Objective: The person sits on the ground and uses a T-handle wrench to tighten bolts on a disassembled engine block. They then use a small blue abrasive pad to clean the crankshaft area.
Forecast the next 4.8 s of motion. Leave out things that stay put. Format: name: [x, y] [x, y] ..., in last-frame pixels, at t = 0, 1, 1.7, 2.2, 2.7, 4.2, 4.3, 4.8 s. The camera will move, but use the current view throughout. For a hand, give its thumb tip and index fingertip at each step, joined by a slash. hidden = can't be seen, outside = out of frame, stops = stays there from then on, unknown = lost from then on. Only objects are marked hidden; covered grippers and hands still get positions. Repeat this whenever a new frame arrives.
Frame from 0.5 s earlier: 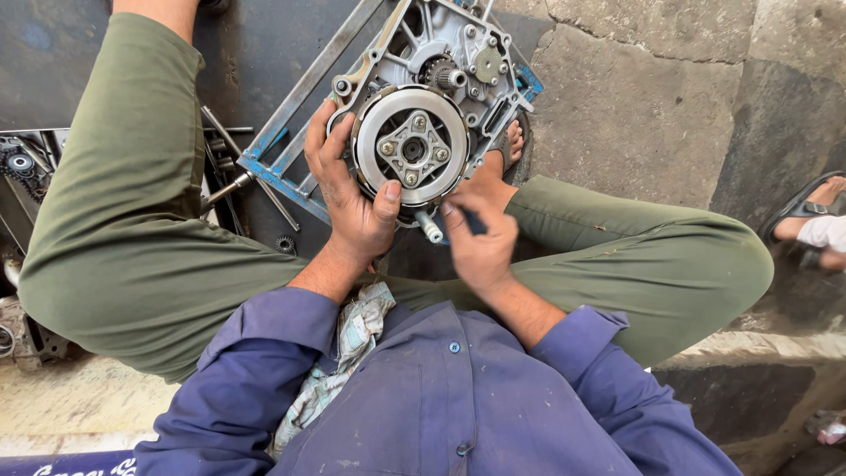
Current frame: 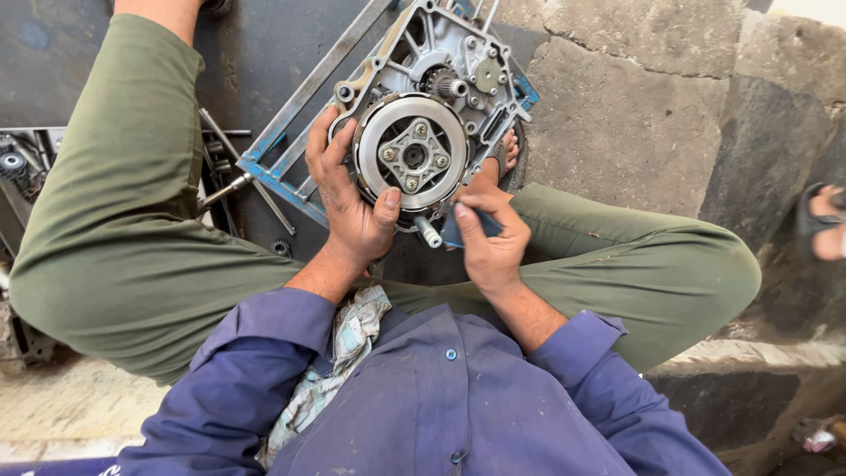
small blue abrasive pad: [468, 227] [446, 239] [447, 239] [449, 241] [465, 225] [438, 234] [467, 213] [468, 217]
right hand: [434, 179]/[438, 171] [424, 181]/[435, 181] [426, 179]/[445, 181] [426, 183]/[444, 189] [430, 179]/[444, 186] [425, 185]/[439, 188] [429, 182]/[443, 187] [429, 170]/[443, 180]

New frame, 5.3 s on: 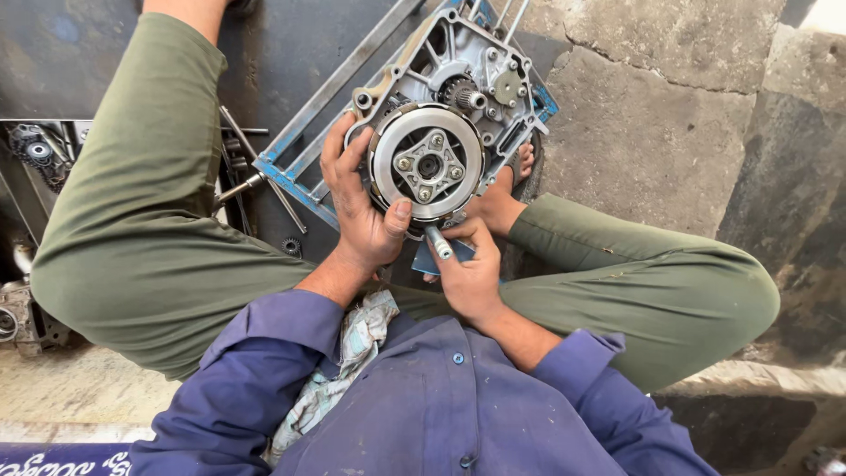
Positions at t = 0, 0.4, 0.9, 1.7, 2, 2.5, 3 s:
right hand: [428, 207]/[444, 205] [431, 195]/[447, 198] [421, 206]/[437, 208] [441, 257]/[439, 202] [436, 268]/[426, 219] [437, 271]/[430, 216] [470, 272]/[463, 230]

